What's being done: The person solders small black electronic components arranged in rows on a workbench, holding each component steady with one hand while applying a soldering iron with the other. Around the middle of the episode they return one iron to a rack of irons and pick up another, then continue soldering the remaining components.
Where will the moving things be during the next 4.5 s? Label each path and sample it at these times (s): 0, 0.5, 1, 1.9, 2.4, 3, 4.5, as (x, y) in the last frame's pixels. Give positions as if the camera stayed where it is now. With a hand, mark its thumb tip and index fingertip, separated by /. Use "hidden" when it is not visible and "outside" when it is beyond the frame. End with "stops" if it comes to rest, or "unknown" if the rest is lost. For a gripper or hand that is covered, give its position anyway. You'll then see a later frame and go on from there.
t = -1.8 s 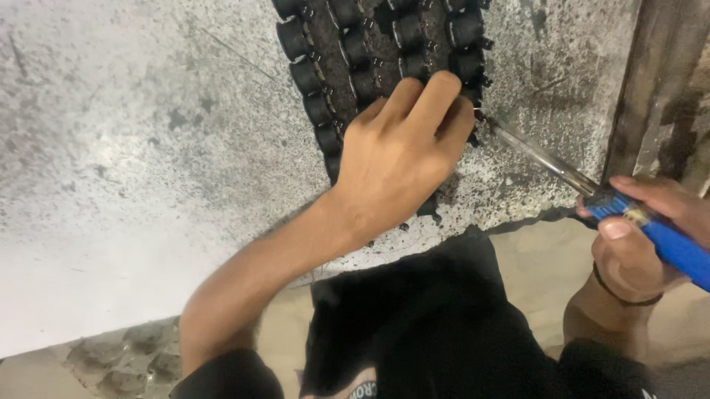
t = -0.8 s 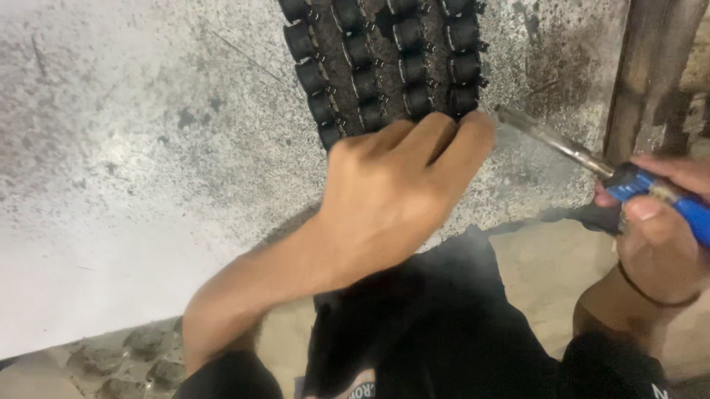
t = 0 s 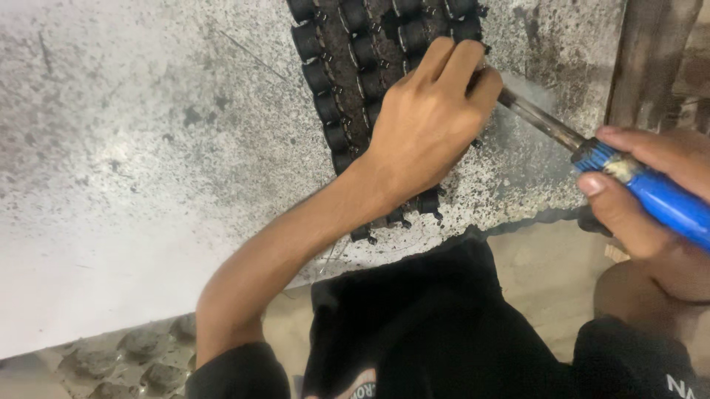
blue-handled soldering iron: (615, 166) (630, 136) (623, 134) (673, 100) (649, 74) (679, 68) (587, 27)
thin solder wire: (500, 89) (481, 57) (495, 62) (494, 34) (493, 17) (493, 14) outside
left hand: (462, 95)/(483, 75) (442, 65)/(468, 45) (462, 76)/(476, 56) (467, 42)/outside (448, 37)/(465, 23) (448, 46)/(464, 23) (397, 3)/outside
right hand: (595, 184)/(616, 146) (636, 158)/(638, 134) (606, 152)/(624, 116) (682, 119)/(689, 90) (652, 99)/(657, 69) (691, 86)/(684, 59) (568, 36)/(575, 0)

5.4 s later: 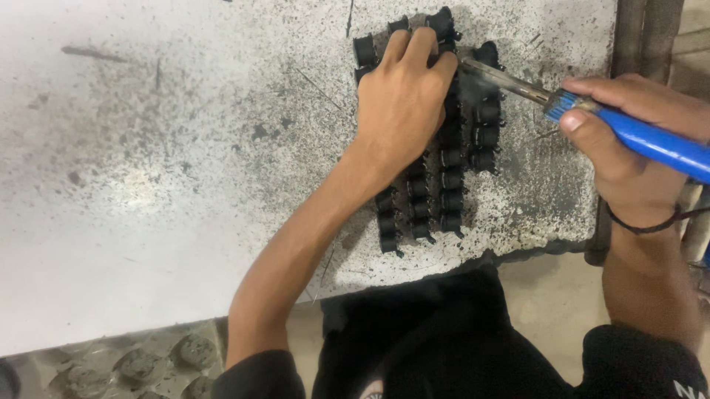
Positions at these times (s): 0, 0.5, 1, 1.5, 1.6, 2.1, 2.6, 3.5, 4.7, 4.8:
blue-handled soldering iron: (581, 109) (591, 111) (580, 143) (572, 144) (571, 144) (579, 161) (569, 148) (565, 176) (561, 204) (560, 202)
thin solder wire: (458, 60) (463, 64) (459, 85) (461, 88) (462, 88) (437, 96) (459, 92) (460, 118) (460, 142) (462, 142)
left hand: (427, 91)/(442, 71) (437, 89)/(453, 58) (428, 103)/(446, 82) (430, 113)/(445, 94) (433, 114)/(450, 92) (414, 116)/(428, 95) (429, 112)/(446, 90) (430, 146)/(449, 115) (434, 161)/(451, 139) (436, 165)/(452, 141)
right hand: (568, 112)/(573, 89) (570, 114)/(580, 85) (570, 144)/(575, 120) (549, 149)/(562, 120) (546, 149)/(560, 117) (561, 159)/(569, 135) (555, 155)/(567, 131) (549, 179)/(560, 151) (544, 199)/(556, 179) (539, 201)/(554, 176)

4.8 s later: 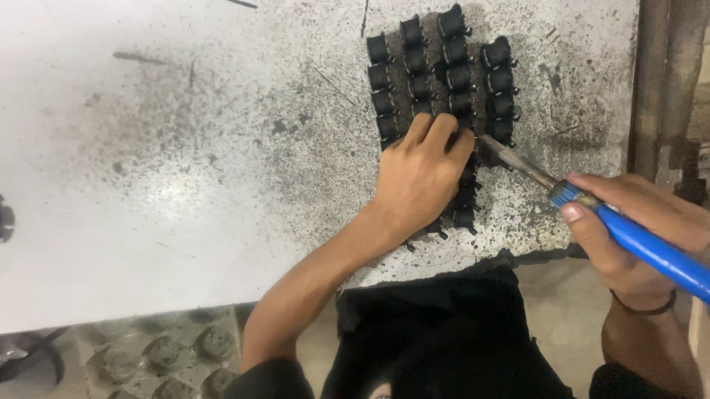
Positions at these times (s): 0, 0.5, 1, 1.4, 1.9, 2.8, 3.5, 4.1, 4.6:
blue-handled soldering iron: (584, 201) (579, 198) (616, 211) (596, 238) (570, 247) (570, 270) (568, 272) (581, 292) (572, 296)
thin solder wire: (476, 137) (474, 134) (460, 144) (475, 163) (483, 165) (476, 189) (484, 189) (472, 212) (475, 210)
left hand: (449, 162)/(466, 137) (448, 159)/(462, 138) (443, 156)/(450, 146) (444, 178)/(465, 157) (456, 188)/(479, 162) (447, 211)/(469, 183) (459, 214)/(482, 185) (444, 229)/(466, 205) (451, 228)/(469, 206)
right hand: (559, 199)/(576, 173) (557, 194)/(572, 166) (598, 209)/(607, 180) (583, 239)/(590, 213) (541, 245)/(555, 212) (550, 268)/(566, 241) (539, 272)/(551, 240) (567, 296)/(578, 269) (554, 293)/(570, 268)

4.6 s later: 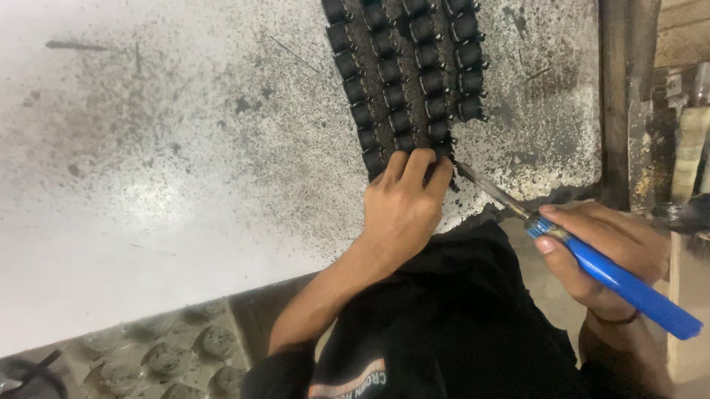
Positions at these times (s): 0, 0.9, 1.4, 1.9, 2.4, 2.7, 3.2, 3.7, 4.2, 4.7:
blue-handled soldering iron: (557, 234) (560, 229) (560, 227) (586, 229) (559, 261) (557, 259) (564, 258) (558, 256) (540, 266) (532, 259)
thin solder wire: (453, 163) (455, 161) (460, 164) (430, 204) (451, 189) (454, 189) (454, 186) (462, 187) (413, 200) (419, 197)
left hand: (431, 185)/(446, 159) (433, 197)/(451, 162) (438, 186)/(454, 159) (407, 204)/(421, 191) (429, 210)/(442, 187) (435, 207)/(443, 185) (432, 207)/(444, 183) (444, 207)/(455, 182) (386, 222)/(403, 193) (403, 220)/(408, 194)
right hand: (540, 234)/(553, 207) (532, 228)/(546, 199) (531, 227)/(544, 197) (571, 226)/(572, 205) (544, 263)/(554, 235) (537, 259)/(552, 233) (542, 260)/(554, 234) (540, 257)/(550, 231) (528, 266)/(534, 237) (517, 260)/(527, 233)

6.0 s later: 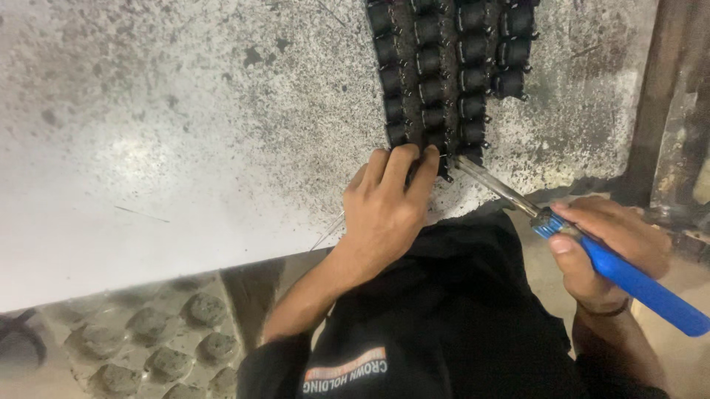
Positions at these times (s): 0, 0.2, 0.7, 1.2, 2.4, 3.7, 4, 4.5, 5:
blue-handled soldering iron: (566, 231) (561, 227) (578, 222) (565, 202) (566, 169) (557, 144) (560, 139) (583, 111) (552, 110)
thin solder wire: (443, 155) (445, 156) (438, 159) (444, 131) (445, 99) (447, 71) (450, 69) (445, 37) (452, 32)
left hand: (420, 183)/(432, 148) (422, 182)/(434, 149) (409, 179)/(420, 153) (416, 158)/(431, 125) (414, 129)/(430, 96) (426, 92)/(433, 68) (422, 106)/(441, 72) (409, 62)/(427, 29) (421, 71)/(438, 35)
right hand: (551, 233)/(565, 205) (542, 228)/(554, 202) (560, 225)/(569, 198) (545, 206)/(559, 183) (547, 173)/(563, 150) (525, 150)/(545, 113) (531, 160)/(545, 127) (561, 117)/(580, 92) (514, 126)/(538, 84)

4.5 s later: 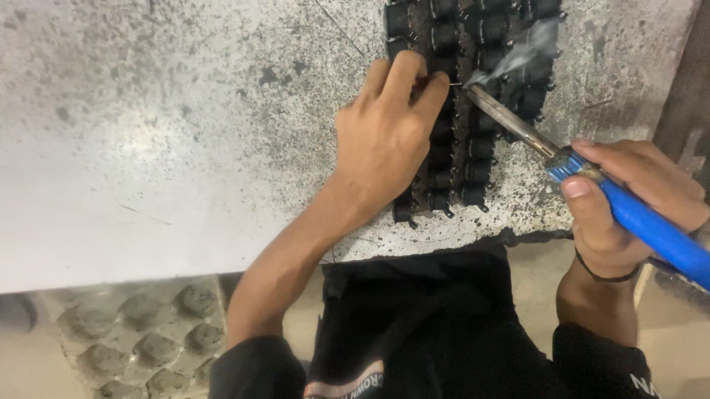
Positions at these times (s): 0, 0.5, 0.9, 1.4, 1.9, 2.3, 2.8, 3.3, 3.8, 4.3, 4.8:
blue-handled soldering iron: (584, 174) (551, 181) (602, 148) (587, 123) (584, 120) (605, 104) (602, 74) (599, 61) (631, 44) (620, 22) (614, 9)
thin solder wire: (456, 84) (463, 80) (466, 81) (457, 49) (465, 40) (464, 46) (460, 11) (466, 7) (359, 230) outside (363, 200)
left hand: (418, 103)/(439, 76) (429, 112)/(449, 82) (423, 102)/(446, 84) (422, 68)/(445, 39) (439, 71)/(453, 45) (434, 90)/(453, 57) (423, 50)/(439, 14) (436, 47)/(445, 25) outside outside outside
right hand: (561, 178)/(584, 153) (513, 189)/(541, 153) (579, 157)/(599, 124) (571, 134)/(588, 103) (557, 132)/(582, 95) (582, 114)/(603, 85) (598, 90)/(610, 58) (595, 84)/(601, 50) (627, 42)/(630, 17) (613, 41)/(619, 10) (599, 28)/outside

